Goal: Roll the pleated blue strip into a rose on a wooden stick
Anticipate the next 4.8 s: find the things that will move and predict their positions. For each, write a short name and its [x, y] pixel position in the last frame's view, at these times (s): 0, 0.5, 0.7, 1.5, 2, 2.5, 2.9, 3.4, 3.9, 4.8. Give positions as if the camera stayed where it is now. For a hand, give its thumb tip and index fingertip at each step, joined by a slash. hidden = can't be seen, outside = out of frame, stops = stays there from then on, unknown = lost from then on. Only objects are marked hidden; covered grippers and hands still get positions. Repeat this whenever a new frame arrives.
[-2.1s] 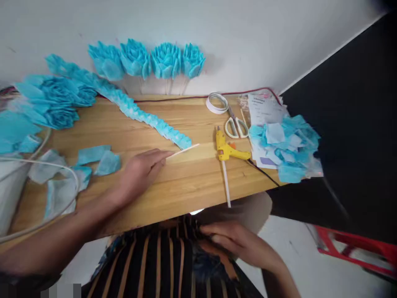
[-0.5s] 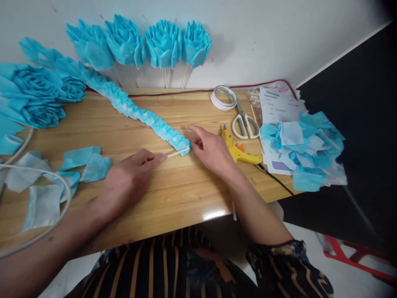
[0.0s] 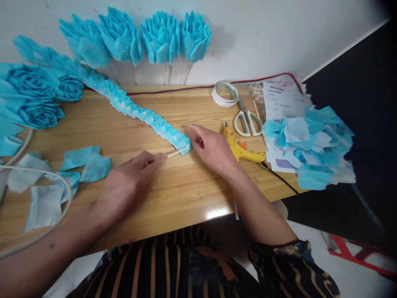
wooden stick: [167, 156] [167, 155] [168, 156] [168, 158] [168, 159] [169, 162] [169, 161] [168, 161] [159, 161] [172, 169]
left hand: [152, 170]/[166, 158] [150, 168]/[164, 158] [154, 170]/[165, 160] [154, 170]/[164, 164] [159, 171]/[164, 166] [163, 169]/[160, 174] [162, 170]/[163, 170] [154, 170]/[168, 160] [148, 165]/[154, 165] [162, 176]/[169, 170]
right hand: [195, 141]/[184, 126] [195, 141]/[183, 129] [195, 140]/[183, 129] [195, 141]/[183, 129] [195, 141]/[183, 130] [195, 140]/[183, 130] [198, 135]/[185, 126] [196, 135]/[185, 123] [195, 138]/[185, 124] [257, 104]/[249, 87]

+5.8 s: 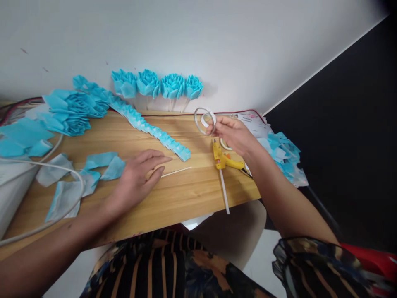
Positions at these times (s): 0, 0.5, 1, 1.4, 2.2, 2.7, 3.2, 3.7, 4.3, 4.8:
thin, nearly empty tape roll: [205, 121] [175, 170] [238, 117] [248, 115] [243, 121] stops
white tape roll: [208, 121] [208, 121] [208, 121] [208, 121] [207, 110] [187, 122] [183, 123] [165, 135] [170, 132] [188, 115]
narrow white tape roll: hidden [209, 119] [209, 119] [209, 119] [202, 112] [165, 136] [165, 136] [163, 135] [164, 136] [179, 116]
left hand: [161, 165]/[170, 161] [165, 167]/[165, 178] [162, 164]/[167, 153] [162, 165]/[167, 161] [161, 164]/[167, 160] [152, 152]/[157, 147] [164, 169]/[170, 173] [163, 169]/[171, 173] [153, 155]/[160, 150] [152, 153]/[158, 150]
right hand: [211, 124]/[208, 127] [184, 170]/[188, 179] [239, 120]/[236, 120] [249, 122]/[246, 119] [211, 117]/[208, 119] [196, 125]/[194, 129] [182, 139]/[176, 132] [168, 141]/[162, 132] [175, 140]/[165, 130] [190, 124]/[183, 110]

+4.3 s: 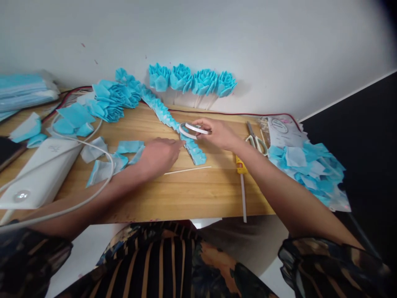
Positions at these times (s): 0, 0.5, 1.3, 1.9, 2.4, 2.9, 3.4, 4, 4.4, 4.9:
white tape roll: [197, 128] [219, 113] [226, 120] [196, 150] [199, 152] [206, 137] [199, 133] [194, 132] stops
narrow white tape roll: [188, 132] [206, 113] [235, 122] stops
white-handled scissors: [254, 139] [254, 139] [254, 139] [254, 139] [254, 139] [254, 140] [246, 145] [229, 155] [211, 166] [209, 162]
left hand: [175, 149]/[181, 146] [174, 147]/[179, 145] [183, 139]/[188, 129] [191, 148]/[185, 156] [194, 153]/[192, 158] [188, 139]/[187, 149] [185, 131]/[187, 147] [179, 128]/[188, 145] stops
right hand: [197, 137]/[189, 126] [216, 123]/[211, 108] [231, 120]/[225, 108] [205, 151]/[196, 142] [205, 149]/[200, 151] [257, 132]/[254, 128] unknown

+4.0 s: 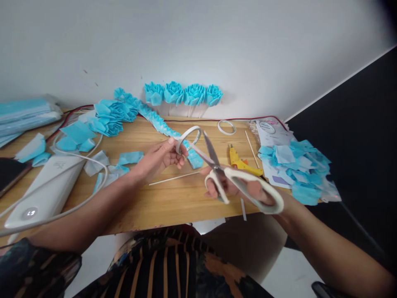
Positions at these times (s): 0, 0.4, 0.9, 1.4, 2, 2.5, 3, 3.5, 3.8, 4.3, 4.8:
white tape roll: [189, 140] [188, 139] [189, 139] [189, 139] [197, 147] [223, 147] [236, 156] [239, 157] [230, 168] [231, 140] [234, 138]
white-handled scissors: [224, 157] [207, 169] [205, 165] [205, 167] [217, 171] [244, 173] [257, 171] [249, 179] [245, 177] [245, 178] [242, 185]
left hand: [176, 137]/[185, 152] [175, 136]/[185, 151] [175, 139]/[186, 153] [176, 140]/[187, 153] [192, 150]/[185, 163] [219, 144]/[203, 157] [231, 134]/[224, 157] [243, 141]/[233, 149] [240, 140]/[239, 146] [229, 137]/[227, 120] [231, 141]/[229, 122]

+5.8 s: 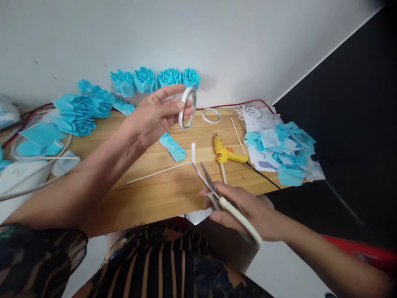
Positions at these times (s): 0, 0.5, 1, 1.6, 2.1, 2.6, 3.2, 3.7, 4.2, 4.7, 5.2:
white tape roll: [187, 108] [189, 109] [215, 114] [209, 115] stops
white-handled scissors: [215, 197] [223, 187] [240, 187] [243, 189] [272, 220] [200, 163] [197, 161] [208, 156] [194, 159] [192, 158] [200, 148]
piece of white tape: [194, 155] [192, 156] [213, 158] [210, 154] [174, 128] [182, 143] [183, 146] [173, 139] [173, 137] [170, 143] [167, 147]
left hand: [184, 101]/[182, 86] [190, 113]/[193, 98] [215, 118]/[220, 118] [207, 154]/[213, 141] [165, 132]/[161, 138] [174, 154]/[170, 159] [174, 157]/[170, 162] [171, 149]/[165, 154] [171, 147]/[168, 150] [172, 151]/[167, 155] [170, 153]/[164, 156]
right hand: [205, 219]/[198, 200] [214, 205]/[206, 189] [233, 202]/[222, 185] [258, 209]/[224, 192] [319, 250]/[242, 234] [189, 182]/[185, 162] [186, 175]/[184, 164] [201, 173]/[199, 157] [181, 174]/[186, 163] [180, 173]/[182, 161] [191, 165]/[194, 158]

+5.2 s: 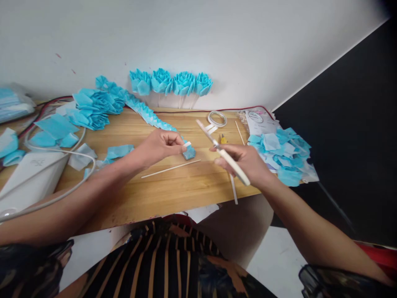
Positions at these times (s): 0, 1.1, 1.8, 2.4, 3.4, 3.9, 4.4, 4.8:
white-handled scissors: [218, 147] [222, 144] [216, 158] [217, 157] [218, 155] [214, 155] [210, 158] [220, 146]
piece of white tape: [187, 144] [192, 136] [192, 138] [190, 136] [190, 135] [203, 143] [197, 149] [200, 114]
left hand: [191, 149]/[183, 153] [196, 140]/[186, 147] [193, 142]/[187, 147] [193, 141]/[182, 148] [193, 141]/[188, 141] [204, 140]/[202, 128] [198, 144]/[195, 150] [201, 105]/[195, 113]
right hand: [210, 162]/[209, 156] [213, 157]/[215, 143] [210, 172]/[207, 161] [211, 170]/[208, 160] [210, 163]/[214, 160] [213, 160]/[211, 157] [216, 162]/[206, 153] [223, 149]/[219, 144]

